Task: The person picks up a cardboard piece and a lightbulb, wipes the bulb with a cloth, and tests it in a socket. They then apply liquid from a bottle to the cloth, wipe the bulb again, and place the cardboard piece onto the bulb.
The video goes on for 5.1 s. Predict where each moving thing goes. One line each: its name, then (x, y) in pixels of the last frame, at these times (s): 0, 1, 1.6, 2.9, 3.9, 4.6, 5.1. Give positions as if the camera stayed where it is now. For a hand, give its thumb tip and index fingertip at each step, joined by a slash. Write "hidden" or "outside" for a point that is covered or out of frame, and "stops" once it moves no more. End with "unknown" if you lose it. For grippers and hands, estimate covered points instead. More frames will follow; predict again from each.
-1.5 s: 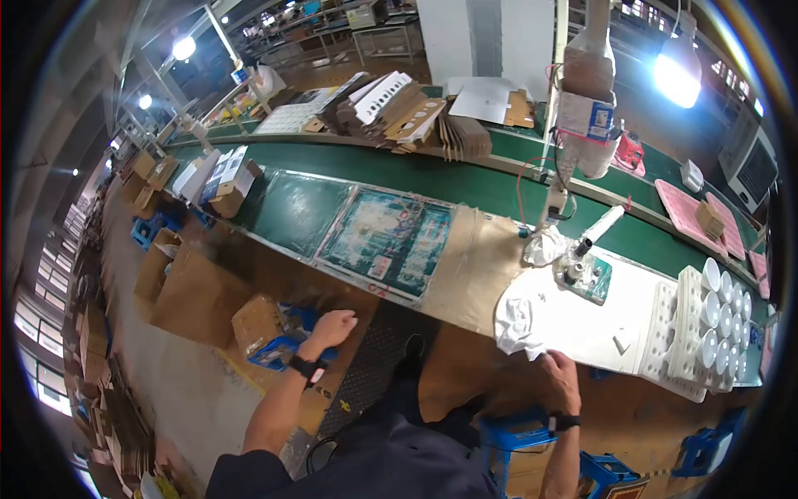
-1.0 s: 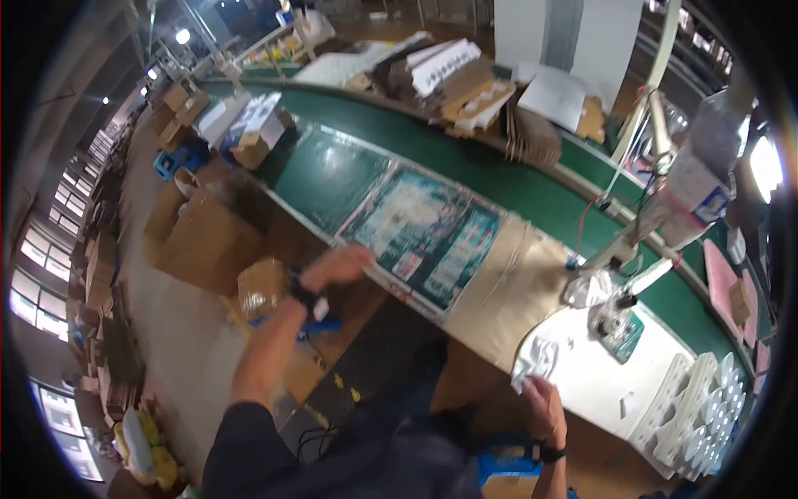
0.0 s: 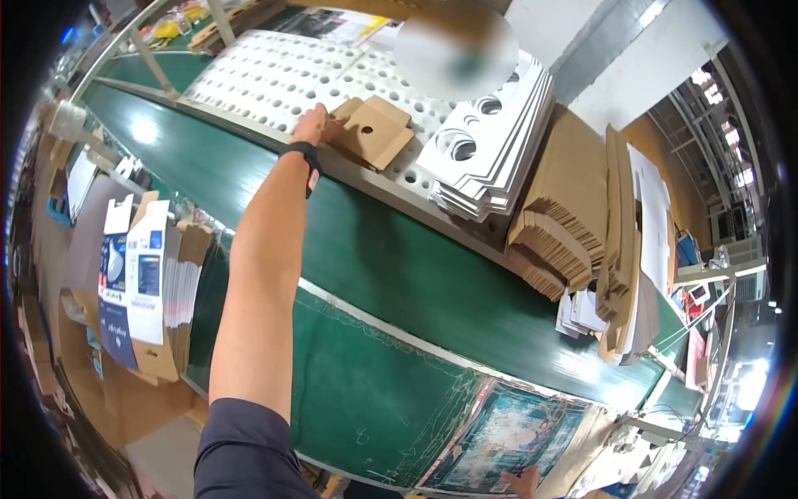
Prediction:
stack of brown cardboard pieces: (369, 131) outside (505, 486) hidden (497, 474) stops
left hand: (347, 118)/(323, 114) outside (494, 496)/(489, 484) outside outside outside unknown
right hand: (509, 471)/(529, 467) outside/(532, 498) (516, 496)/(528, 481) (658, 470)/(663, 469) unknown

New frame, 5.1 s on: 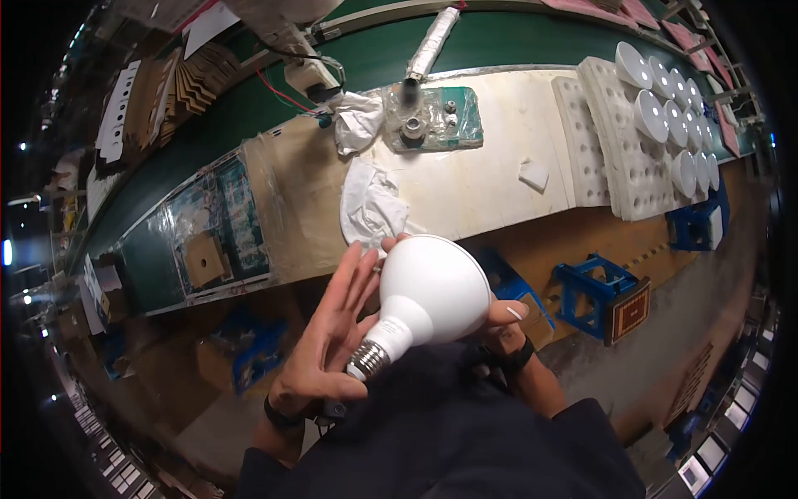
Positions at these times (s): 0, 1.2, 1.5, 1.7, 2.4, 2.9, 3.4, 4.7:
white lightbulb: (424, 297) (366, 213) (360, 213) (360, 213) (360, 213) (360, 213) (360, 213) (368, 211)
left hand: (372, 398)/(355, 245) (352, 206)/(335, 210) (335, 276)/(337, 261) (355, 363)/(345, 350) (355, 367)/(350, 365) (298, 326)/(304, 325) (289, 282)/(292, 280) (360, 210)/(346, 208)
right hand: (525, 311)/(400, 246) (485, 221)/(471, 226) (420, 292)/(418, 300) (378, 345)/(372, 338) (371, 353)/(371, 354) (387, 337)/(382, 346) (379, 307)/(383, 326) (394, 207)/(393, 204)

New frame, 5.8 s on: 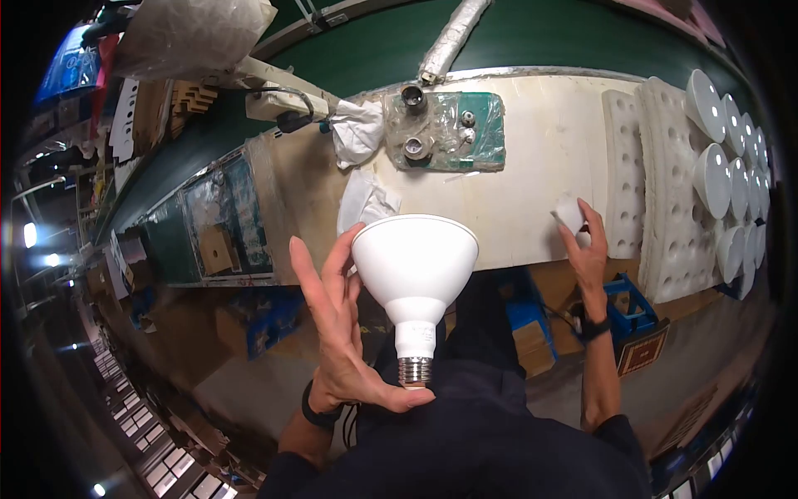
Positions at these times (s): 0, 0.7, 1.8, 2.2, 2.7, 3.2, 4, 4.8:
white lightbulb: (415, 277) (287, 302) (329, 372) (313, 381) (328, 401) (290, 374) (334, 311) (314, 352)
small white folded wipe: (570, 216) (404, 301) (411, 335) (419, 323) (317, 383) (415, 327) (475, 318) (431, 303)
left hand: (437, 399)/(288, 238) (223, 408)/(230, 251) (355, 474)/(242, 321) (352, 452)/(215, 350) (358, 463)/(241, 355) (300, 461)/(224, 290) (225, 319)/(339, 300) (360, 456)/(235, 304)
right hand: (562, 230)/(579, 201) (413, 330)/(410, 300) (416, 374)/(424, 307) (421, 350)/(423, 326) (334, 414)/(290, 406) (407, 355)/(398, 322) (431, 344)/(449, 327) (431, 344)/(426, 273)

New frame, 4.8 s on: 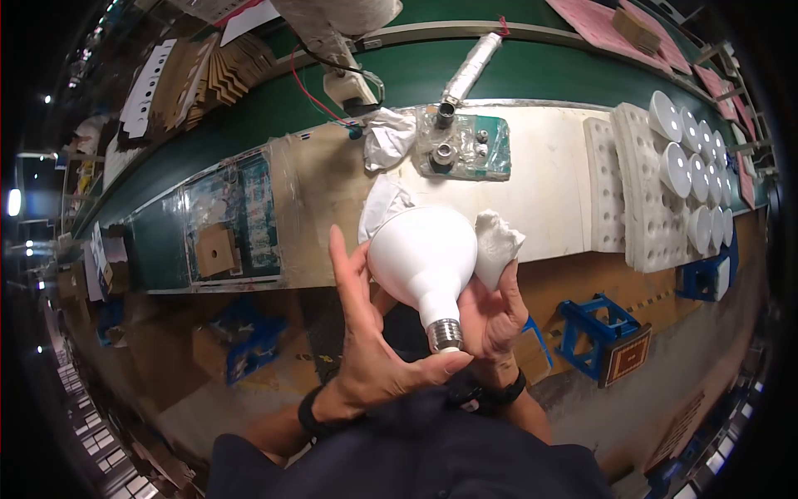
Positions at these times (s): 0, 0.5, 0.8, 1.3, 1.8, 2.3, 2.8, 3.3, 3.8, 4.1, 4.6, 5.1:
white lightbulb: (425, 264) (432, 293) (432, 294) (443, 286) (458, 255) (449, 280) (358, 258) (327, 252) (322, 258) (323, 241) (327, 268) (354, 301)
large white cloth: (385, 206) (385, 206) (385, 206) (385, 206) (385, 206) (385, 206) (385, 206) (390, 257) (315, 247) (388, 268) (378, 334) (411, 239)
small white folded wipe: (495, 246) (423, 288) (530, 230) (537, 214) stops
left hand: (478, 375)/(329, 227) (457, 390)/(381, 228) (447, 404)/(374, 241) (454, 393)/(401, 219) (318, 228)/(451, 245) (317, 271)/(438, 276) (272, 280)/(321, 241) (287, 283)/(284, 246) (243, 269)/(322, 241) (229, 285)/(294, 241) (376, 351)/(245, 255) (377, 387)/(291, 261)
right hand: (510, 267)/(490, 222) (455, 311)/(441, 264) (524, 237)/(537, 221) (533, 225)/(549, 205) (555, 368)/(513, 205) (497, 342)/(463, 219) (447, 266)/(471, 216) (407, 284)/(398, 253) (343, 294)/(325, 273) (389, 294)/(379, 274) (376, 288)/(357, 284) (397, 242)/(400, 232)

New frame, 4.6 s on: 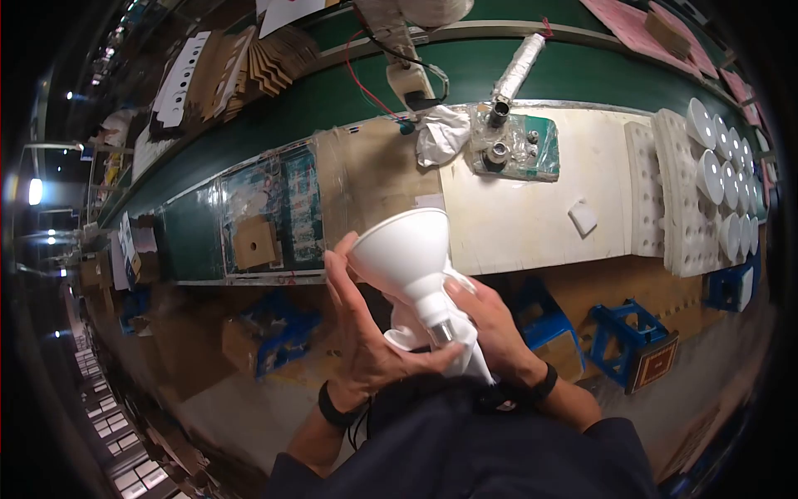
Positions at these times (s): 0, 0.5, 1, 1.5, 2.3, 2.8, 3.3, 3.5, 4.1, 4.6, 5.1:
white lightbulb: (408, 262) (432, 297) (510, 311) (577, 145) (539, 133) (538, 133) (554, 132) (589, 152) (290, 229) (288, 246) (315, 247)
large white cloth: (443, 331) (465, 236) (441, 240) stops
left hand: (448, 348)/(320, 245) (444, 385)/(372, 254) (473, 401)/(490, 250) (458, 299)/(445, 258) (416, 306)/(390, 280) (416, 304)/(388, 276) (310, 274)/(284, 265) (265, 262)/(250, 261) (271, 243)/(249, 241) (264, 247)/(262, 249) (278, 243)/(274, 246)
right hand: (448, 283)/(424, 280) (455, 239)/(456, 229) (558, 269)/(479, 255) (567, 148)/(590, 124) (528, 145)/(550, 110) (526, 144)/(545, 110) (538, 145)/(559, 100) (570, 159)/(600, 119) (273, 231)/(307, 195) (273, 241)/(305, 214) (300, 239)/(331, 215)

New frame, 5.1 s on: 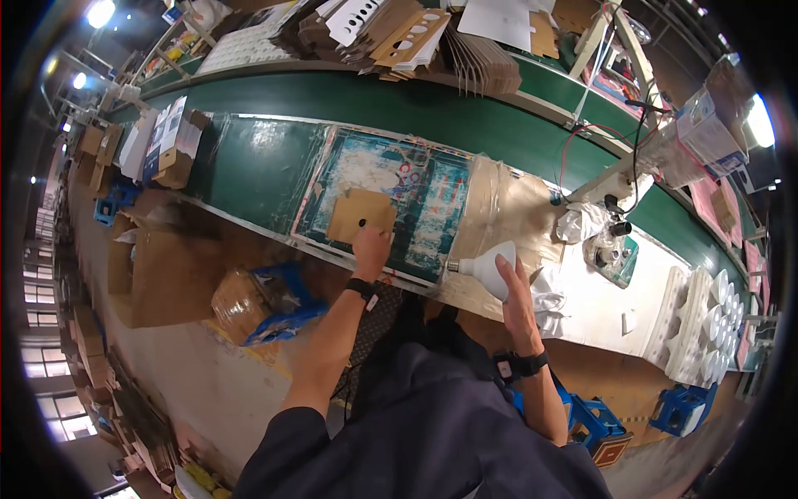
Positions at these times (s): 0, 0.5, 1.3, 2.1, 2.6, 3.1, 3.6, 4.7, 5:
brown cardboard piece with hole: (362, 217) (359, 216) (362, 220) (375, 230) (287, 153) (261, 120) (289, 127) (356, 148) (356, 148)
white lightbulb: (491, 269) (499, 264) (502, 263) (449, 228) (310, 154) (270, 132) (306, 138) (370, 162) (370, 162)
left hand: (390, 234)/(380, 234) (375, 240)/(366, 248) (366, 230)/(361, 236) (349, 237)/(355, 236) (309, 194)/(318, 178) (263, 140)/(263, 137) (305, 154)/(301, 144) (545, 311)/(543, 295) (552, 300)/(553, 284)
right hand: (504, 261)/(506, 246) (499, 254)/(496, 242) (497, 255)/(495, 241) (436, 217)/(439, 203) (370, 169)/(351, 173) (442, 230)/(435, 237) (571, 325)/(569, 324) (715, 315)/(720, 333) (733, 322)/(732, 325)

